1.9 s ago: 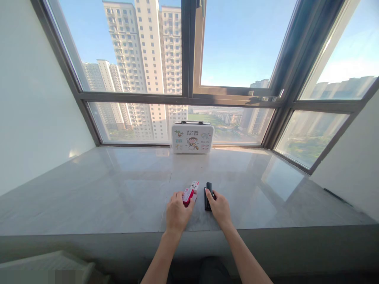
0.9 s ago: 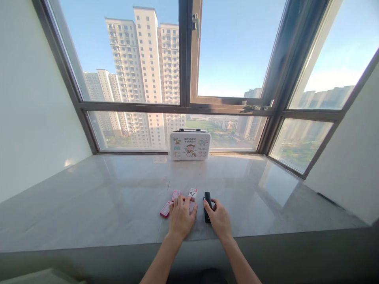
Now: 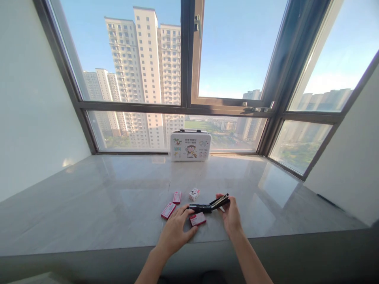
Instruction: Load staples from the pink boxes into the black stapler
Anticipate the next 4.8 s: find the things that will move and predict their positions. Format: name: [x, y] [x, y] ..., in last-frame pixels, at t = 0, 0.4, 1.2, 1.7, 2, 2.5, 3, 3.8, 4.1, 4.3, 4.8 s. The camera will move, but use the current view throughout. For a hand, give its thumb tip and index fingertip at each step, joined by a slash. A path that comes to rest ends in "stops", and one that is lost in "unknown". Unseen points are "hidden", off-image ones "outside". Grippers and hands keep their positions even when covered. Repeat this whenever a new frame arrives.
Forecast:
black stapler: [207, 207] [210, 207] [210, 207] [210, 207] [210, 207] [210, 207] [204, 205] [198, 205] [198, 205] [201, 205] [217, 211]
pink staple box: [198, 219] [199, 221] [191, 216] [194, 219] [200, 220] [201, 219] [150, 218] stops
pink staple box: [177, 197] [177, 197] [177, 197] [177, 197] [177, 197] [177, 197] [177, 197] [177, 197] [177, 197] [177, 196] [185, 192]
left hand: [196, 228]/[195, 213] [196, 228]/[193, 219] [194, 227]/[193, 217] [193, 227]/[192, 218] [192, 220]/[188, 219] [192, 212]/[193, 219] [195, 212]/[196, 215] [175, 214]/[170, 214] [178, 210]/[176, 203] [184, 209]/[183, 194] [194, 200]/[192, 188]
right hand: [229, 196]/[222, 196] [207, 214]/[208, 221] [191, 205]/[192, 205] [201, 222]/[198, 220] [209, 215]/[208, 215] [209, 211]/[213, 223] [207, 198]/[210, 198] [199, 207]/[202, 203] [199, 207]/[202, 202] [204, 206]/[203, 205] [216, 207]/[214, 213]

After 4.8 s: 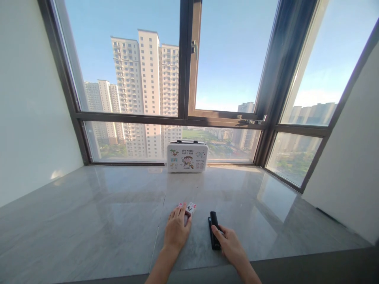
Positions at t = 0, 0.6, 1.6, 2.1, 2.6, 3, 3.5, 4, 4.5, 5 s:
black stapler: [214, 230] [187, 225] [151, 228] stops
pink staple box: [181, 207] [172, 214] [139, 217] [139, 219] stops
small white staple box: [191, 209] [180, 214] [146, 218] stops
left hand: [189, 217]/[188, 203] [178, 224]/[181, 215] [144, 226]/[148, 217] [137, 228]/[142, 218] [195, 231]/[192, 216] [194, 232]/[191, 217] [190, 242]/[189, 226] stops
right hand: [213, 225]/[211, 232] [187, 224]/[185, 226] [149, 231]/[148, 231] [157, 226]/[163, 219] [203, 228]/[206, 214] unknown

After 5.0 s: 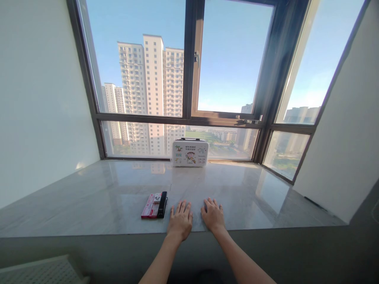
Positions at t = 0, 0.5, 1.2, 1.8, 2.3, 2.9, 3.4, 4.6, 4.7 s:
black stapler: [162, 204] [162, 204] [162, 204] [162, 204] [162, 204] [162, 204] [162, 204] [179, 198] [190, 199]
left hand: [192, 213]/[191, 203] [192, 213]/[191, 203] [192, 211]/[192, 202] [192, 209]/[192, 200] [192, 202]/[190, 194] unknown
right hand: [205, 207]/[205, 201] [202, 207]/[204, 198] [201, 206]/[204, 197] [201, 204]/[204, 196] [201, 203]/[204, 194] [201, 201]/[204, 193] [201, 198]/[204, 191] [181, 203]/[178, 193] [191, 202]/[187, 192]

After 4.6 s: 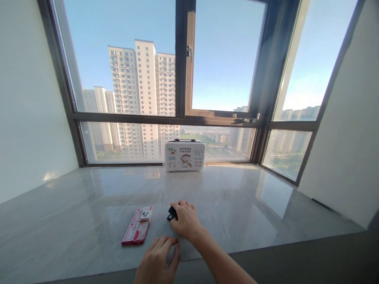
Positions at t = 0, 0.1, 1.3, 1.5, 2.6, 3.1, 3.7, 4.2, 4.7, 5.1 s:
black stapler: [173, 214] [187, 215] [205, 214] [205, 214] [205, 214] [205, 214] [205, 214] [205, 214] [197, 212] [196, 212]
pink staple box: [141, 232] [141, 232] [152, 240] [180, 240] [200, 229] [196, 232] stops
left hand: [179, 244]/[180, 237] [187, 240]/[187, 225] [151, 245]/[157, 231] [176, 247]/[182, 235] [188, 239]/[188, 230] [188, 240]/[188, 231] [187, 230]/[188, 226] [184, 222]/[181, 212] [186, 220]/[185, 215] [187, 220]/[184, 215]
right hand: [175, 220]/[172, 207] [189, 218]/[183, 205] [210, 230]/[209, 231] [196, 229]/[196, 239] [209, 223]/[209, 221] [195, 230]/[191, 230] [205, 237]/[203, 226] [196, 232]/[196, 229] [192, 212]/[190, 211] [192, 213]/[194, 212]

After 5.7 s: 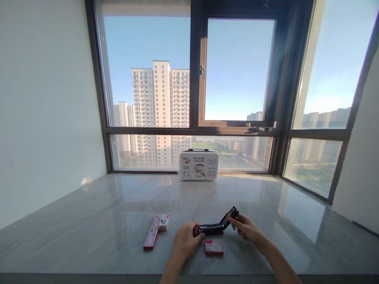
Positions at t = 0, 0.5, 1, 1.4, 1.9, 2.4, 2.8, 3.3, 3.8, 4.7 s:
black stapler: [219, 226] [207, 226] [228, 229] [223, 233] [219, 226] stops
pink staple box: [214, 248] [214, 248] [215, 246] [202, 236] [208, 233] [212, 235] [215, 237] stops
pink staple box: [150, 239] [150, 239] [150, 239] [150, 239] [150, 239] [150, 239] [153, 235] [185, 238] [211, 234] [213, 238]
left hand: [203, 235]/[201, 229] [202, 234]/[201, 228] [205, 252]/[221, 242] [204, 234]/[203, 229] [209, 243]/[205, 223] [211, 250]/[208, 223] [156, 238]/[159, 224] [185, 247]/[183, 232] [210, 244]/[206, 218] unknown
right hand: [230, 219]/[229, 220] [211, 231]/[213, 224] [223, 227]/[225, 228] [219, 224]/[217, 232] [217, 221]/[216, 232] [219, 223]/[215, 227] [221, 223]/[218, 222] [216, 227]/[216, 225] stops

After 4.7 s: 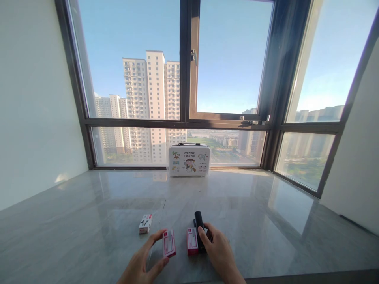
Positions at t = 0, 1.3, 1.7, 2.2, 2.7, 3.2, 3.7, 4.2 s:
black stapler: [200, 230] [200, 230] [200, 231] [199, 230] [199, 231] [213, 226] [270, 222] [269, 223]
pink staple box: [193, 252] [193, 252] [193, 252] [188, 250] [186, 249] [205, 245] [266, 237] [263, 237]
pink staple box: [192, 240] [192, 240] [192, 240] [189, 246] [188, 247] [206, 241] [266, 233] [263, 233]
pink staple box: hidden [192, 236] [192, 235] [190, 234] [190, 235] [206, 231] [265, 227] [264, 227]
small white staple box: [145, 223] [145, 223] [145, 223] [163, 218] [186, 220] [203, 217] [252, 215] [252, 215]
right hand: [200, 228]/[201, 229] [201, 228]/[202, 229] [203, 226]/[203, 225] [194, 242]/[208, 219] [191, 252]/[193, 235] [209, 247]/[210, 238] [262, 233]/[268, 235] [286, 245]/[289, 244]

